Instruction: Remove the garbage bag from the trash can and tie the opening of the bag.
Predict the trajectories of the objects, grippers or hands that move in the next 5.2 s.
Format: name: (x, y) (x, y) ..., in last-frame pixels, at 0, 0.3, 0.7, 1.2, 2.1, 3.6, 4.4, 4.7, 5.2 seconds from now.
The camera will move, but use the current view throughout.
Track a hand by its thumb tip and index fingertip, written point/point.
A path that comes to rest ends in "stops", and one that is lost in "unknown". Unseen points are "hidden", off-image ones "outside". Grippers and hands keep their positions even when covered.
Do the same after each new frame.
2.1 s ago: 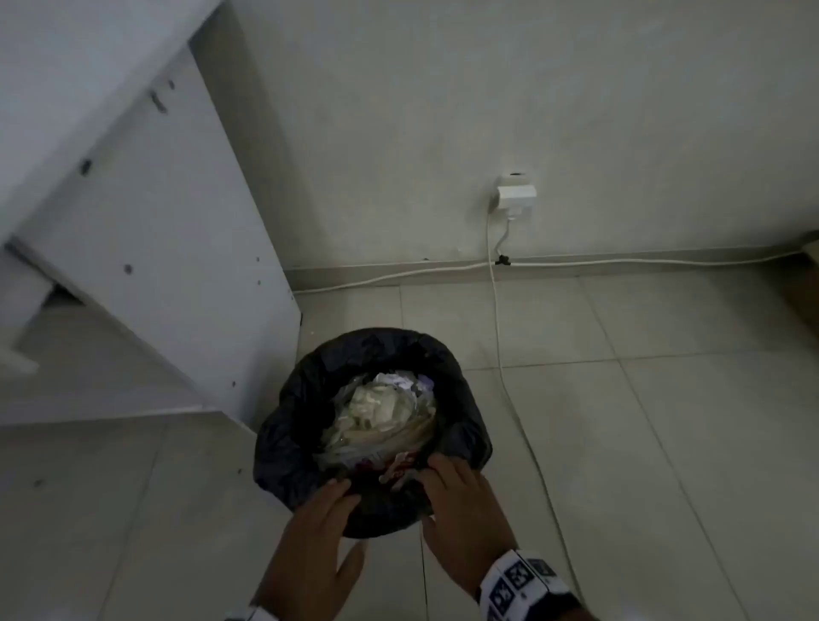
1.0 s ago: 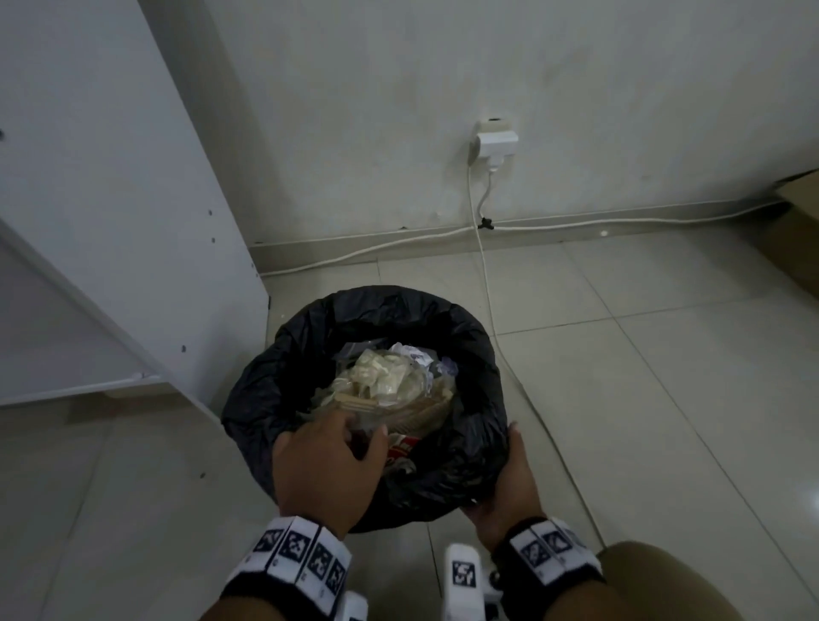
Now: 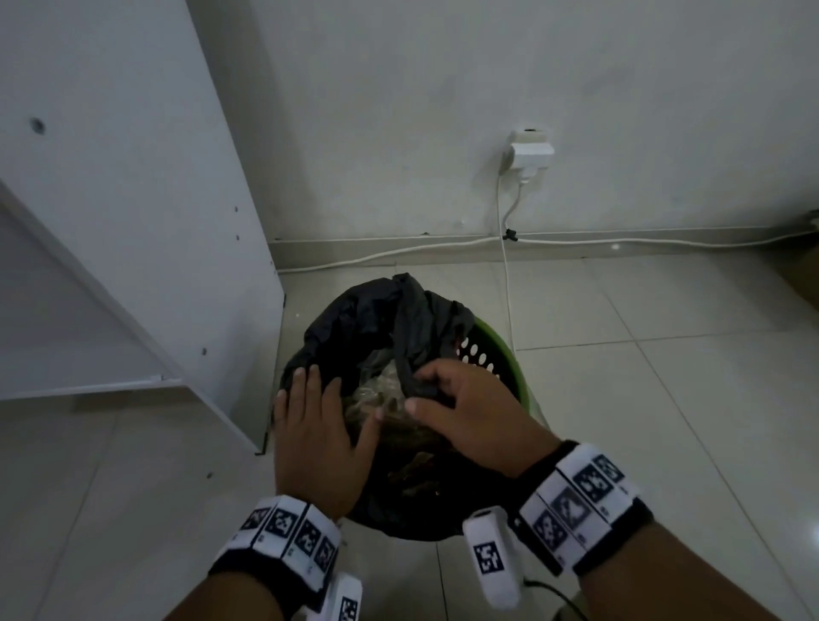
black garbage bag with red drawstring: (394, 403) (396, 395) (402, 402) (400, 409) (432, 435) (436, 430) (416, 374) (412, 385) (428, 382)
left hand: (376, 409)/(337, 385) (386, 398)/(358, 377) (395, 355)/(385, 348) (389, 376)/(396, 374) (407, 329)/(393, 341) (345, 399)/(371, 430) (283, 291)/(262, 241) (326, 313)/(312, 232) (273, 314)/(268, 261)
right hand: (404, 406)/(408, 389) (433, 334)/(436, 338) (408, 471)/(393, 456) (408, 331)/(400, 336) (415, 347)/(423, 330) (410, 253)/(412, 253) (435, 331)/(421, 315) (380, 394)/(375, 326) (530, 288)/(513, 278)

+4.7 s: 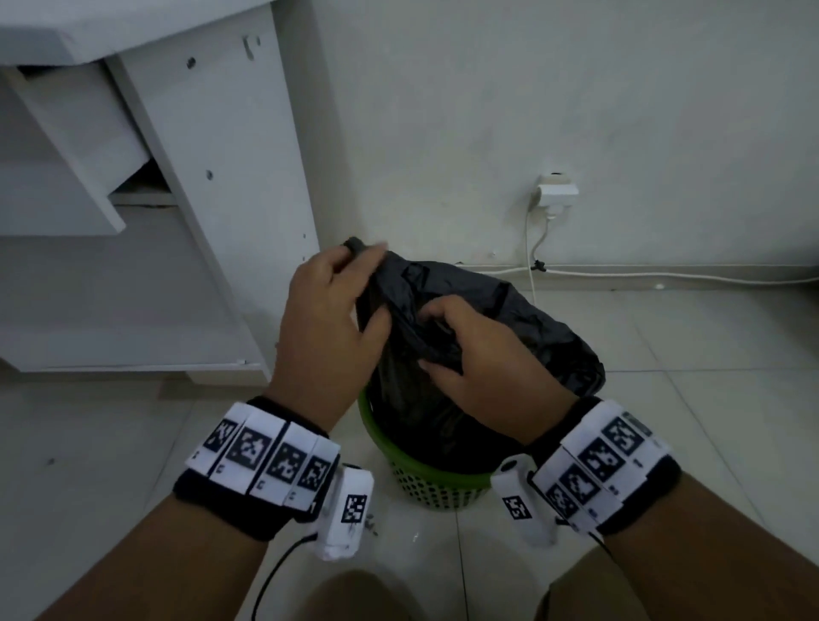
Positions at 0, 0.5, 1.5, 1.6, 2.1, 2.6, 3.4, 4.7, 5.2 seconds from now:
black garbage bag with red drawstring: (442, 365) (456, 363) (475, 395) (472, 392) (484, 389) (484, 391) (490, 390) (479, 402) (473, 415)
left hand: (383, 301)/(378, 244) (348, 298)/(344, 265) (478, 355)/(472, 335) (454, 361)/(442, 372) (515, 381)/(510, 326) (471, 350)/(482, 368) (510, 336)/(536, 347) (550, 348)/(546, 291) (496, 372)/(485, 376)
right hand: (418, 363)/(416, 313) (531, 289)/(519, 281) (509, 346)/(501, 337) (531, 352)/(530, 346) (516, 353)/(500, 347) (551, 363)/(552, 340) (553, 347)/(560, 334) (551, 302)/(542, 306) (572, 296)/(569, 319)

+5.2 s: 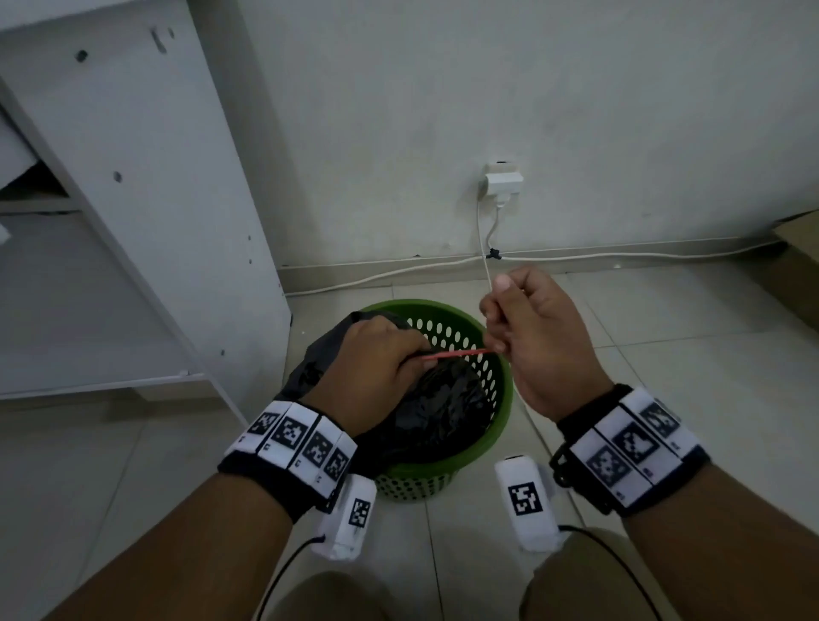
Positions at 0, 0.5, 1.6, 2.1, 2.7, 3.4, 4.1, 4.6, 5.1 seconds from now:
black garbage bag with red drawstring: (416, 403) (417, 406) (422, 412) (425, 407) (419, 399) (403, 386) (373, 410) (371, 417) (360, 406)
left hand: (437, 359)/(430, 364) (421, 378)/(421, 380) (433, 380)/(423, 385) (435, 376)/(426, 379) (419, 363)/(412, 331) (324, 354)/(326, 374) (324, 361)/(302, 335) (337, 367)/(339, 345) (322, 342)/(330, 341)
right hand: (501, 279)/(499, 301) (471, 357)/(486, 362) (477, 371)/(488, 379) (440, 379)/(441, 377) (490, 357)/(487, 364) (468, 329)/(486, 347) (345, 409)/(332, 393) (344, 379)/(347, 366) (336, 366)/(327, 296)

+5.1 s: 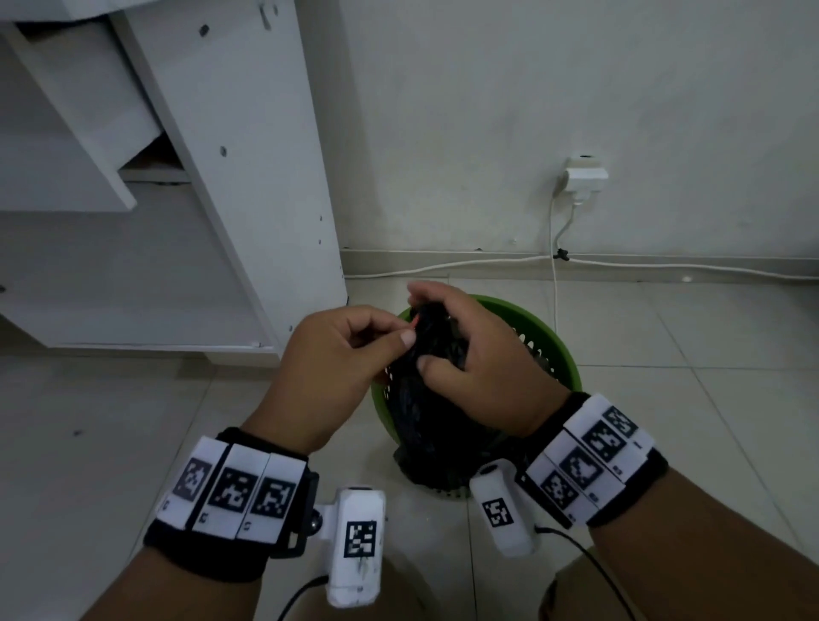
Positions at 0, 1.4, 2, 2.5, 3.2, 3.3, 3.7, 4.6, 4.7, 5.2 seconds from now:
black garbage bag with red drawstring: (438, 403) (469, 409) (476, 430) (472, 424) (478, 400) (477, 398) (477, 397) (498, 417) stops
left hand: (404, 334)/(413, 333) (396, 385)/(366, 404) (469, 368)/(467, 372) (451, 384)/(441, 404) (432, 356)/(428, 378) (429, 355)/(425, 375) (421, 355)/(414, 376) (482, 349)/(485, 390) (494, 356)/(491, 388) (474, 370)/(477, 359)
right hand: (417, 360)/(412, 287) (484, 395)/(491, 396) (460, 391)/(454, 379) (466, 401)/(467, 392) (507, 410)/(519, 419) (512, 407)/(528, 412) (522, 384)/(540, 412) (492, 356)/(503, 378) (499, 335)/(507, 358) (486, 325)/(494, 356)

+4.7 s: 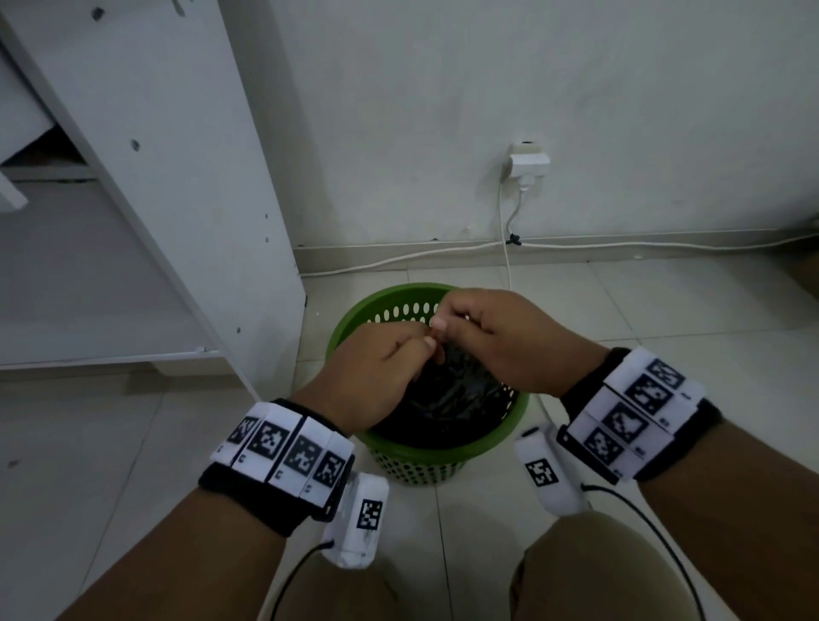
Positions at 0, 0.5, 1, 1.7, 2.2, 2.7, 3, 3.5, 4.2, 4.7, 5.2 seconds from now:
black garbage bag with red drawstring: (443, 394) (443, 400) (425, 397) (427, 405) (427, 395) (428, 393) (419, 393) (423, 403) (415, 410) (420, 400) (420, 393)
left hand: (431, 337)/(432, 369) (416, 353)/(417, 343) (404, 317)/(414, 334) (420, 332)/(428, 348) (409, 311)/(417, 331) (415, 350)/(394, 355) (359, 377)/(344, 391) (401, 371)/(396, 371) (416, 349)/(427, 346) (411, 355)/(415, 379) (418, 349)/(406, 328)
right hand: (435, 317)/(445, 339) (425, 309)/(435, 339) (430, 311)/(440, 287) (424, 352)/(431, 345) (437, 333)/(443, 345) (470, 288)/(479, 311) (463, 325)/(475, 353) (410, 314)/(397, 309) (438, 355)/(429, 341) (423, 333)/(420, 341) (424, 340)/(422, 347)

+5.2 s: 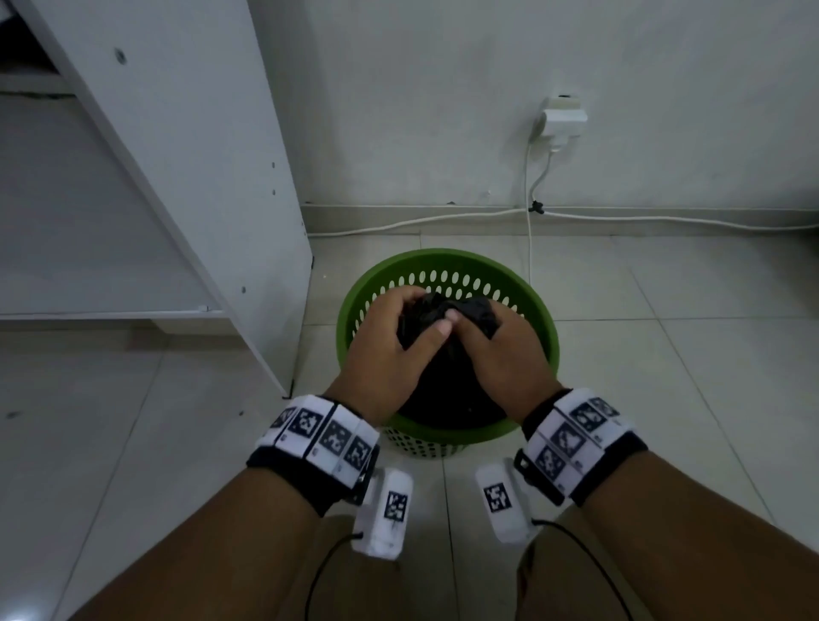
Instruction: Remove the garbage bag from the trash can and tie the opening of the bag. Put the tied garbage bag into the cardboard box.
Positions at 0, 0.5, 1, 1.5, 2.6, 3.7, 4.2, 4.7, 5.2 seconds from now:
black garbage bag with red drawstring: (444, 369) (443, 373) (442, 372) (451, 377) (424, 390) (464, 354) (488, 258) hidden hidden
left hand: (445, 320)/(431, 297) (432, 317)/(427, 343) (387, 346)/(392, 339) (418, 327)/(422, 336) (415, 442)/(362, 376) (417, 462)/(352, 343) (407, 492)/(353, 467) unknown
right hand: (451, 311)/(448, 318) (427, 326)/(445, 300) (457, 314)/(460, 331) (461, 323)/(456, 329) (426, 345)/(451, 363) (503, 245)/(487, 280) (570, 53)/(525, 108) unknown

